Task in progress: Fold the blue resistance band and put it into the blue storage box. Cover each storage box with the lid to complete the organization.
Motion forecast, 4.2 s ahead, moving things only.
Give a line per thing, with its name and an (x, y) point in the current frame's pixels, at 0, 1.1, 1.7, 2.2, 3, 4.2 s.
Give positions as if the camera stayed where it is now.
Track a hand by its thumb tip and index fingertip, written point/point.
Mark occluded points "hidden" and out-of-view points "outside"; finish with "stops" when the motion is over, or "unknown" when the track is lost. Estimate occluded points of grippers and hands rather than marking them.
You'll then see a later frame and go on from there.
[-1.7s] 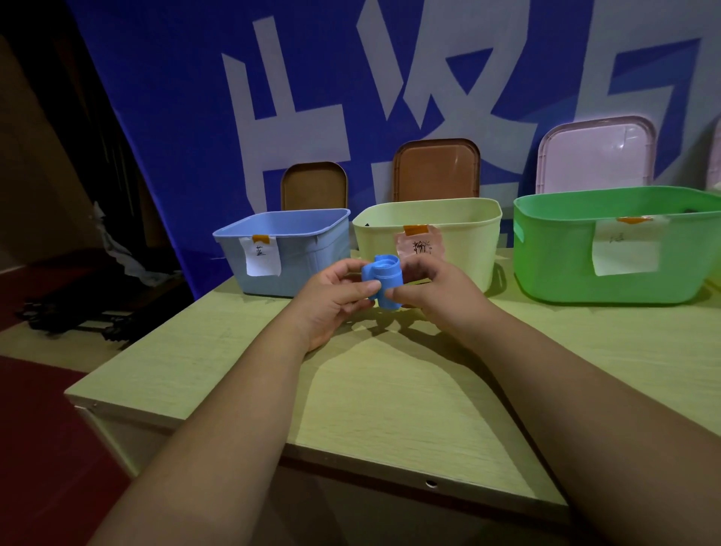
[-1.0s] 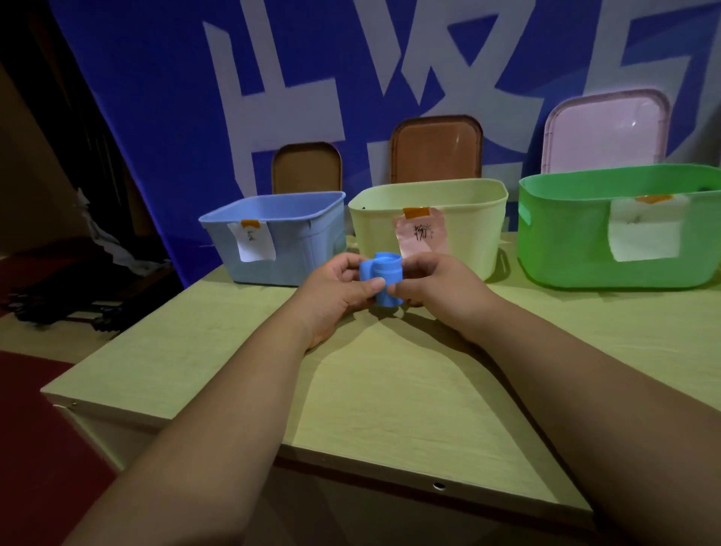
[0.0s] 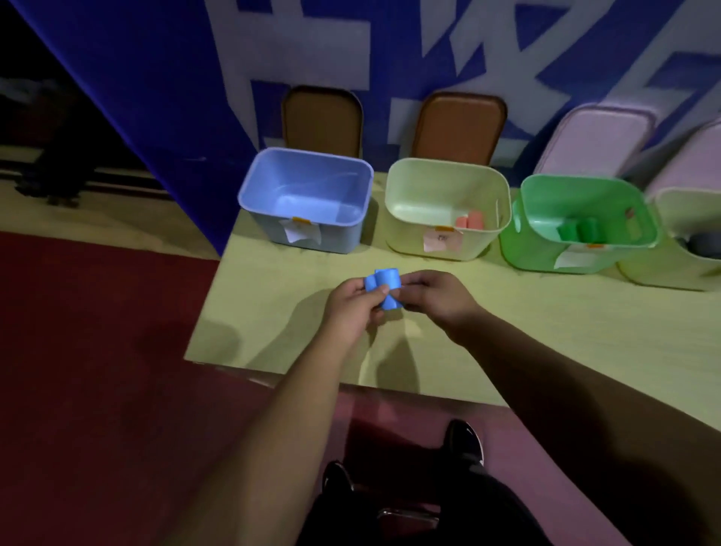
blue resistance band: (385, 286) (335, 191) (350, 212) (343, 211) (343, 211) hidden
brown lid: (322, 124) (322, 124) (322, 124) (322, 124) (269, 118) (303, 176)
left hand: (387, 291)/(385, 290) (341, 192)/(330, 194) (335, 206)/(335, 212) (340, 182)/(331, 186) (248, 93)/(254, 109) (242, 178)/(240, 174)
right hand: (395, 296)/(394, 289) (381, 168)/(375, 165) (374, 183)/(362, 174) (366, 141)/(366, 141) (286, 115)/(282, 108) (364, 183)/(367, 187)

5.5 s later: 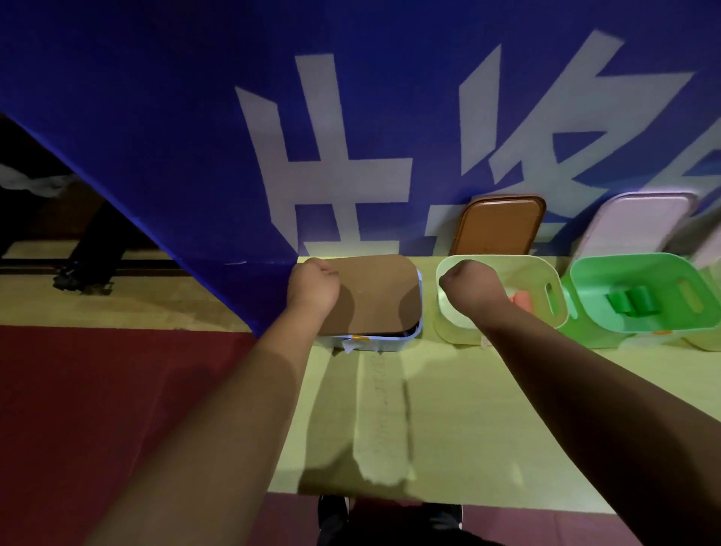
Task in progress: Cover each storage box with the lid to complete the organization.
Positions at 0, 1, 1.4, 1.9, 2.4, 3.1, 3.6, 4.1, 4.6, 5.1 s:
orange-brown lid: (498, 227) (508, 229) (515, 231) (515, 273) (500, 289) stops
pink lid: (634, 226) (634, 226) (634, 226) (634, 226) (634, 226) (634, 226) (642, 224) (636, 232) (638, 269) (637, 293)
left hand: (328, 273)/(330, 266) (506, 210)/(500, 197) (463, 226)/(468, 221) (443, 278)/(463, 269) (444, 284)/(447, 285) (547, 262)/(551, 263) (673, 214)/(679, 190) (660, 211)/(656, 212) (615, 282)/(618, 272) (597, 314)/(598, 297)
right hand: (453, 283)/(459, 293) (572, 254)/(566, 265) (597, 239)/(582, 268) (595, 298)/(581, 300) (580, 316)/(572, 330) (660, 288)/(646, 297) outside outside outside outside

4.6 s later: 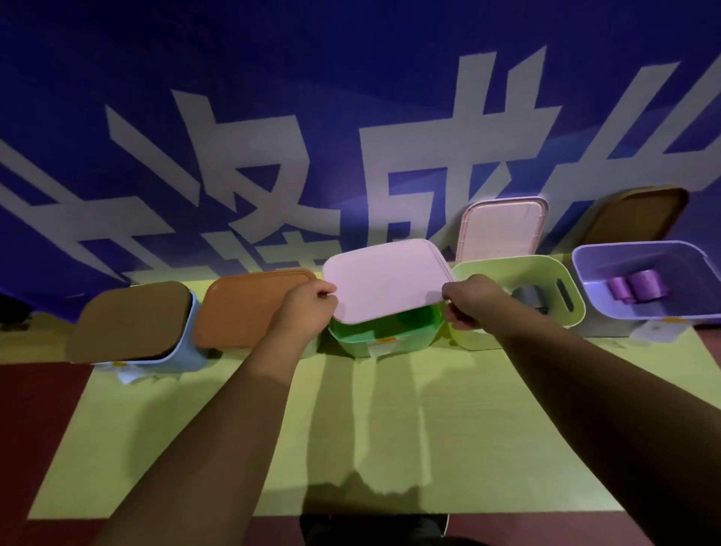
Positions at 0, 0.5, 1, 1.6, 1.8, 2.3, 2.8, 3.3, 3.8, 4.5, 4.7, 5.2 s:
pink lid: (388, 280) (387, 302) (386, 301) (383, 300) stops
pink lid: (501, 231) (501, 231) (501, 231) (501, 231) (501, 231) (515, 226) (511, 235) (530, 271) (529, 290) (556, 284) stops
left hand: (329, 296)/(338, 287) (328, 326)/(337, 310) (346, 347)/(372, 317) (356, 337)/(363, 311) (394, 312)/(390, 293) (513, 230)/(520, 205) (506, 212)/(501, 210) (466, 284)/(479, 279) (474, 317)/(471, 300) (505, 300)/(495, 286) (567, 270)/(562, 257) (659, 213)/(662, 192)
right hand: (451, 298)/(451, 305) (454, 332)/(453, 338) (448, 324)/(439, 315) (448, 326)/(430, 324) (478, 310)/(461, 306) (569, 268)/(556, 272) (595, 256)/(584, 260) (601, 275)/(592, 272) (596, 296)/(589, 299) (608, 291)/(599, 297) (642, 276)/(633, 282) (718, 273)/(714, 278)

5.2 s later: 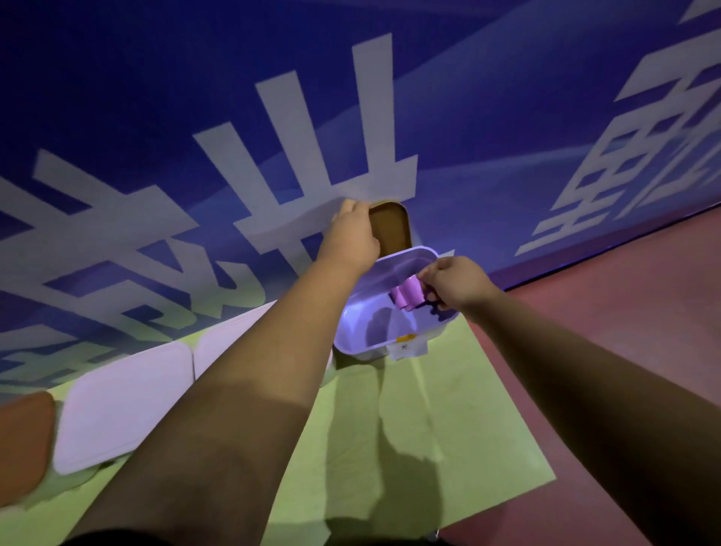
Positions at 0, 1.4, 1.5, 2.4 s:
brown lid: (383, 230) (391, 284) (390, 286) (391, 293)
left hand: (363, 238)/(366, 214) (331, 315)/(330, 301) (329, 318)/(331, 304) (323, 324)/(327, 324)
right hand: (430, 281)/(422, 291) (457, 296)/(455, 298) (457, 300)/(456, 299) (463, 303)/(470, 309)

